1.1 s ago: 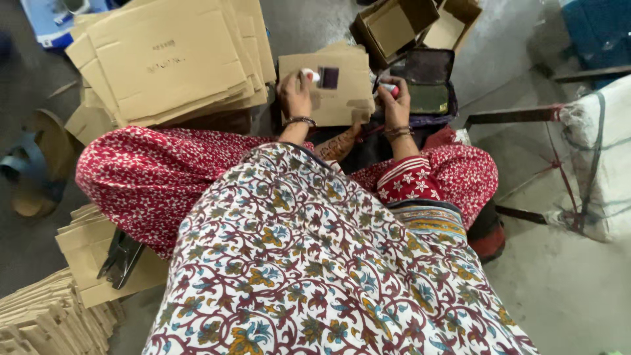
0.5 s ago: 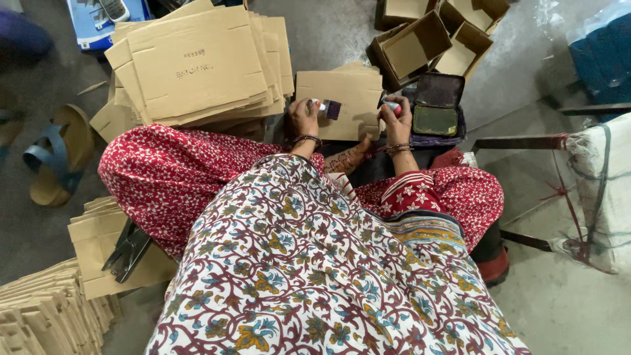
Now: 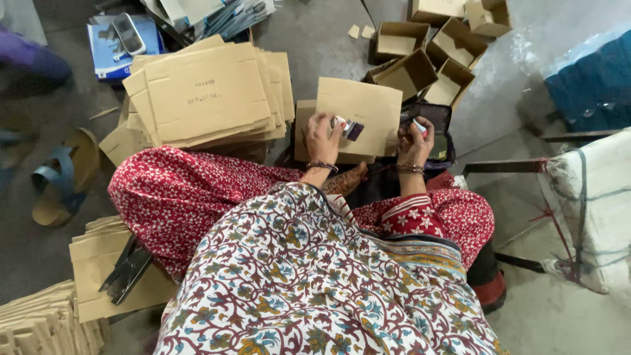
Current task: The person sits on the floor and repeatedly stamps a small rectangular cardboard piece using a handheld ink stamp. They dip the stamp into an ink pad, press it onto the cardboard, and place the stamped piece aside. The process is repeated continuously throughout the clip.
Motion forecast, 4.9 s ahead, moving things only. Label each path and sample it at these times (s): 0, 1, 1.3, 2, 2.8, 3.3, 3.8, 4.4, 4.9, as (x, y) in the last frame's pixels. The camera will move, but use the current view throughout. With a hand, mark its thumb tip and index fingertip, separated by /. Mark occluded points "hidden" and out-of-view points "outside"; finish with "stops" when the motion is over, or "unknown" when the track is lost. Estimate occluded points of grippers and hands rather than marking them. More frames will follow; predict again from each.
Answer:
white-handled purple stamp: (348, 128) (271, 113) (334, 132) (330, 126) (342, 133) (332, 128) (326, 131) (360, 121) (214, 92)
red-and-white-handled stamp: (418, 126) (356, 102) hidden hidden (396, 146) (384, 136) (387, 131) (433, 127) (312, 58)
flat brown cardboard piece: (359, 116) (196, 105) (196, 105) (196, 105) (196, 105) (196, 105) (196, 105) (196, 105) hidden
flat brown cardboard piece: (306, 120) (306, 120) (306, 120) (306, 120) (306, 120) (306, 120) (306, 120) (354, 118) (206, 89)
left hand: (344, 120)/(334, 112) (258, 109)/(246, 99) (332, 126)/(322, 113) (335, 124)/(325, 109) (347, 131)/(348, 116) (325, 111)/(318, 111) (322, 110)/(314, 110) (355, 113)/(344, 105) (192, 92)/(184, 86)
right hand: (413, 122)/(420, 117) (347, 103)/(352, 96) (352, 142)/(354, 130) (347, 134)/(352, 127) (388, 141)/(392, 139) (376, 131)/(379, 125) (379, 122)/(383, 117) (434, 123)/(438, 117) (318, 63)/(320, 55)

